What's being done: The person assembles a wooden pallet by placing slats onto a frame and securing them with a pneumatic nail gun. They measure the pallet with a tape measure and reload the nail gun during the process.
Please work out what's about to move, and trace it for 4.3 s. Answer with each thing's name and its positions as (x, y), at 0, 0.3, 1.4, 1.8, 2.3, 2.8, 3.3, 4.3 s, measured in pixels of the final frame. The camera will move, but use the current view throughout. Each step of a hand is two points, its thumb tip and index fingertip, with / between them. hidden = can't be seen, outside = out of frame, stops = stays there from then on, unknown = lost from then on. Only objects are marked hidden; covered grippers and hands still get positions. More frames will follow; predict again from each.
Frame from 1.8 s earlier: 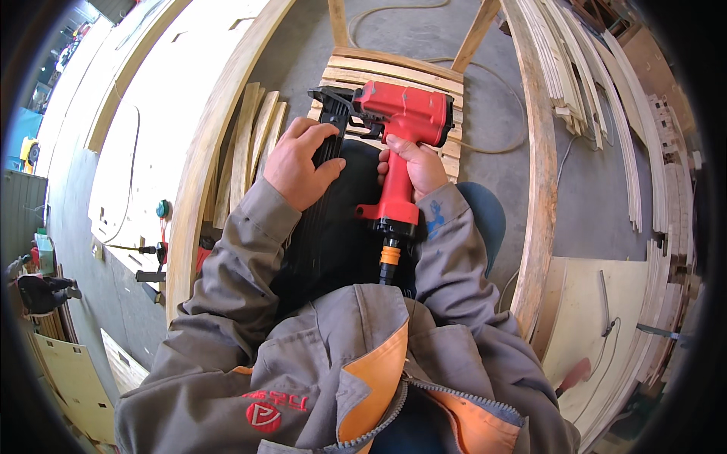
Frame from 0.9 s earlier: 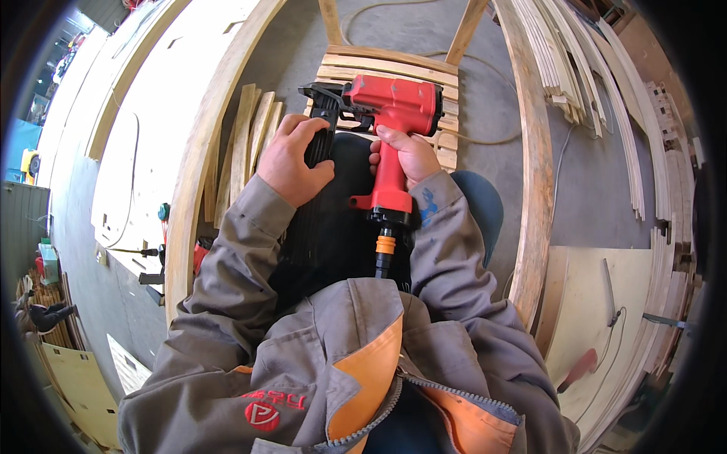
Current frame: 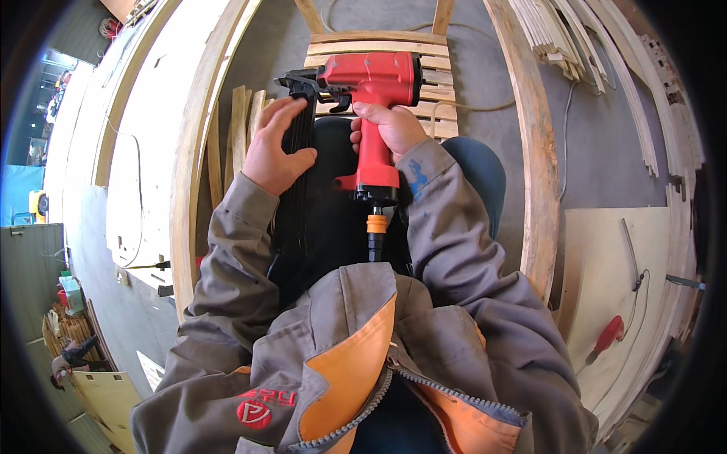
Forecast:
red pneumatic nail gun: (366, 89) (370, 91) (414, 52) (424, 71) (426, 74) (416, 71) (410, 71) (386, 81)
left hand: (308, 151)/(302, 101) (303, 148)/(296, 103) (325, 117)/(335, 98) (338, 134)/(339, 103) (336, 135)/(336, 104) (318, 128)/(331, 109) (303, 131)/(325, 114) (282, 156)/(313, 118)
right hand: (359, 107)/(357, 118) (360, 107)/(357, 115) (397, 71)/(400, 71) (421, 90)/(417, 88) (421, 92)/(411, 81) (410, 86)/(398, 81) (412, 74)/(392, 82) (424, 90)/(401, 68)

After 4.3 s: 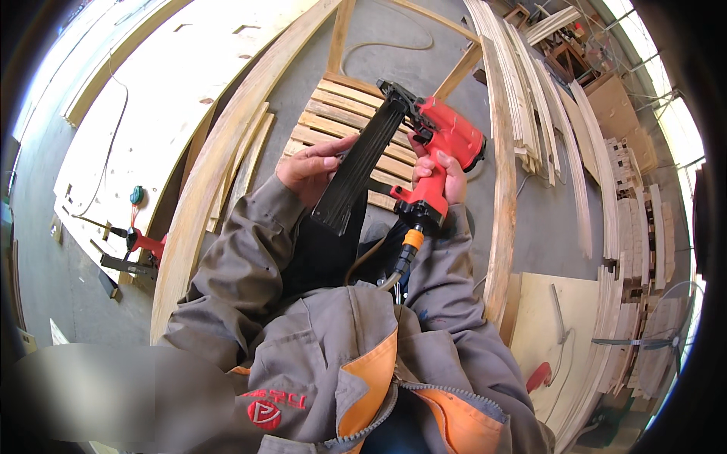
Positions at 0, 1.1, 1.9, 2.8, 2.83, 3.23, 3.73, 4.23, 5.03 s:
red pneumatic nail gun: (423, 138) (413, 146) (408, 154) (405, 159) (406, 157) (399, 155) stops
left hand: (334, 162)/(358, 143) (356, 179)/(371, 153) (348, 170)/(369, 151) (363, 154)/(381, 139) (363, 153)/(381, 139) (358, 144)/(377, 141) (350, 140)/(366, 142) (337, 140)/(361, 142) (332, 143)/(354, 145)
right hand: (441, 153)/(426, 132) (435, 163)/(413, 147) (431, 168)/(406, 151) (427, 163)/(412, 159) (425, 162)/(412, 160) (420, 163)/(402, 157) (418, 161)/(405, 160) (414, 158)/(407, 162) (413, 159)/(400, 164)

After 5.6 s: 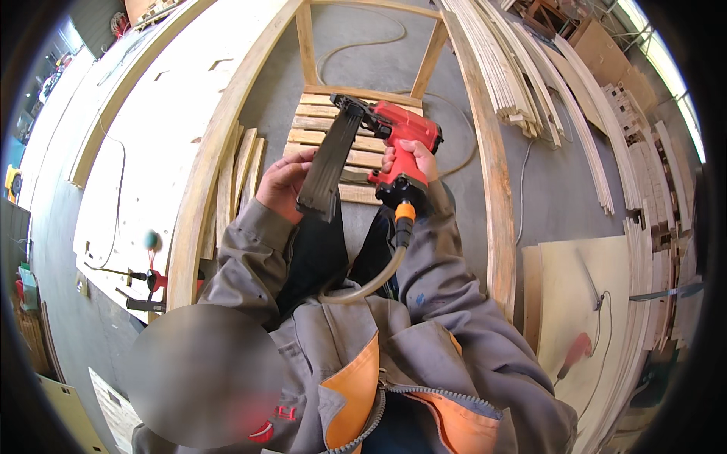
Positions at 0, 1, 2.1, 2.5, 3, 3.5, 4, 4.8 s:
red pneumatic nail gun: (389, 134) (400, 67) (312, 61) (316, 60) (314, 63) (331, 74) (395, 96) (406, 107)
left hand: (304, 164)/(323, 153) (328, 131)/(342, 115) (356, 132)/(366, 145) (360, 138)/(371, 148) (359, 137)/(367, 143) (336, 131)/(341, 138) (351, 143)/(341, 147) (347, 137)/(351, 136)
right hand: (404, 141)/(392, 147) (409, 82)/(403, 81) (283, 112)/(318, 68) (285, 112)/(320, 70) (289, 112)/(321, 73) (328, 91)/(360, 66) (386, 97)/(388, 101) (400, 107)/(401, 109)

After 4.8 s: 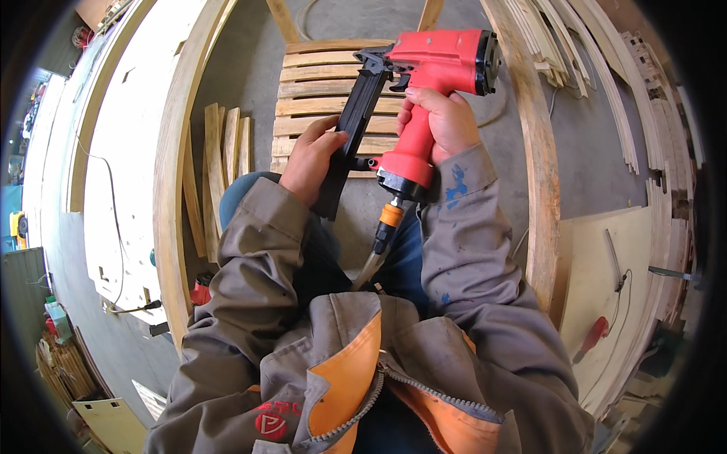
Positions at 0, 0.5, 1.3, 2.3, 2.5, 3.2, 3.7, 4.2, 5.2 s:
red pneumatic nail gun: (420, 84) (423, 89) (424, 98) (424, 105) (421, 104) (413, 98) (416, 91) (424, 86) (402, 101)
left hand: (342, 133)/(347, 124) (329, 129)/(342, 121) (314, 188)/(326, 156) (324, 195)/(321, 162) (322, 203)/(324, 168) (329, 207)/(326, 168) (328, 211)/(325, 171) (304, 130)/(326, 139) (335, 104)/(355, 120)
right hand: (413, 90)/(414, 91) (420, 88)/(415, 98) (432, 86)/(429, 92) (434, 89)/(428, 98) (437, 88)/(431, 99) (442, 87)/(432, 94) (438, 88)/(428, 95) (428, 96)/(424, 97) (407, 118)/(403, 118)

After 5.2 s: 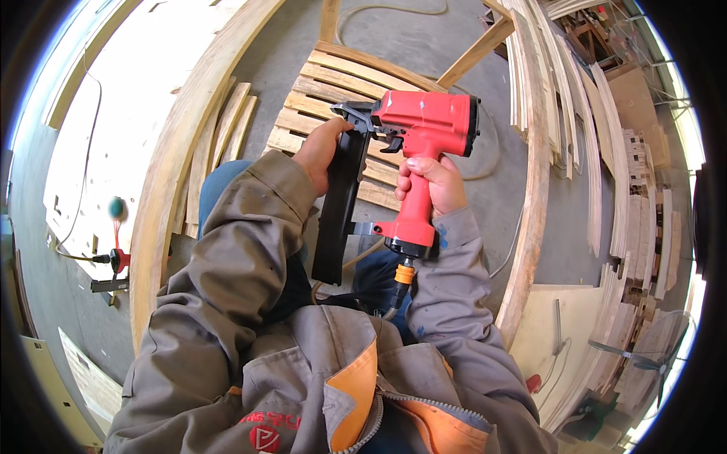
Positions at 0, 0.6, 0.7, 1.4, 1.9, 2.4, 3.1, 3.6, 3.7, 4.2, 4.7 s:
red pneumatic nail gun: (413, 143) (412, 141) (410, 142) (419, 139) (428, 143) (426, 143) (421, 145) (415, 143) (415, 141) (407, 165) (404, 170)
left hand: (349, 122)/(362, 144) (345, 140)/(361, 150) (342, 144)/(359, 152) (336, 202)/(350, 211) (333, 219)/(349, 229) (330, 216)/(346, 228) (333, 209)/(347, 223) (330, 216)/(345, 226) (326, 222)/(341, 225) (323, 219)/(342, 225) (327, 210)/(345, 229)
right hand: (414, 161)/(409, 159) (412, 161)/(408, 155) (410, 161)/(406, 153) (418, 154)/(417, 148) (426, 153)/(424, 150) (421, 153)/(421, 151) (417, 153)/(417, 153) (411, 150)/(409, 149) (410, 150)/(406, 149) (410, 152)/(406, 154) (406, 151)/(403, 154)

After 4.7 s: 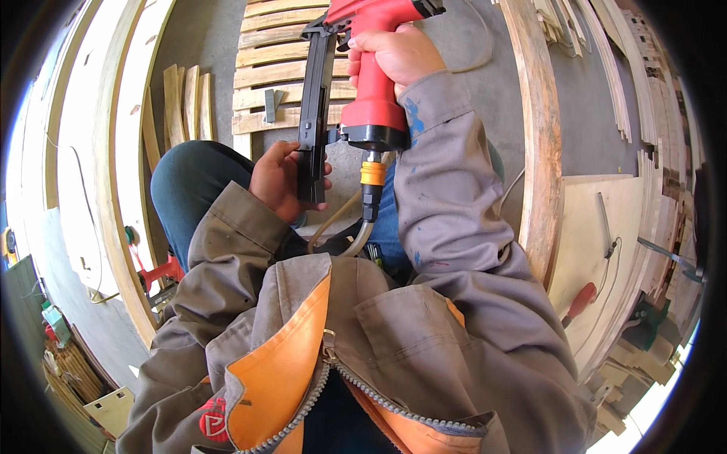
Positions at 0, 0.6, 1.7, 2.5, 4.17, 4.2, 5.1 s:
red pneumatic nail gun: (366, 66) (362, 72) (347, 83) (322, 71) (361, 61) (364, 61) (308, 6)
left hand: (296, 143)/(326, 156) (292, 134)/(318, 157) (279, 118)/(317, 145) (279, 114)/(297, 124) (282, 105)/(289, 103) (296, 103)/(301, 103) (248, 91)/(249, 72)
right hand: (354, 41)/(355, 48) (346, 42)/(346, 47) (326, 59)/(328, 65) (310, 76)/(311, 80) (375, 61)/(367, 72) (382, 63)/(373, 74) (322, 42)/(324, 29)

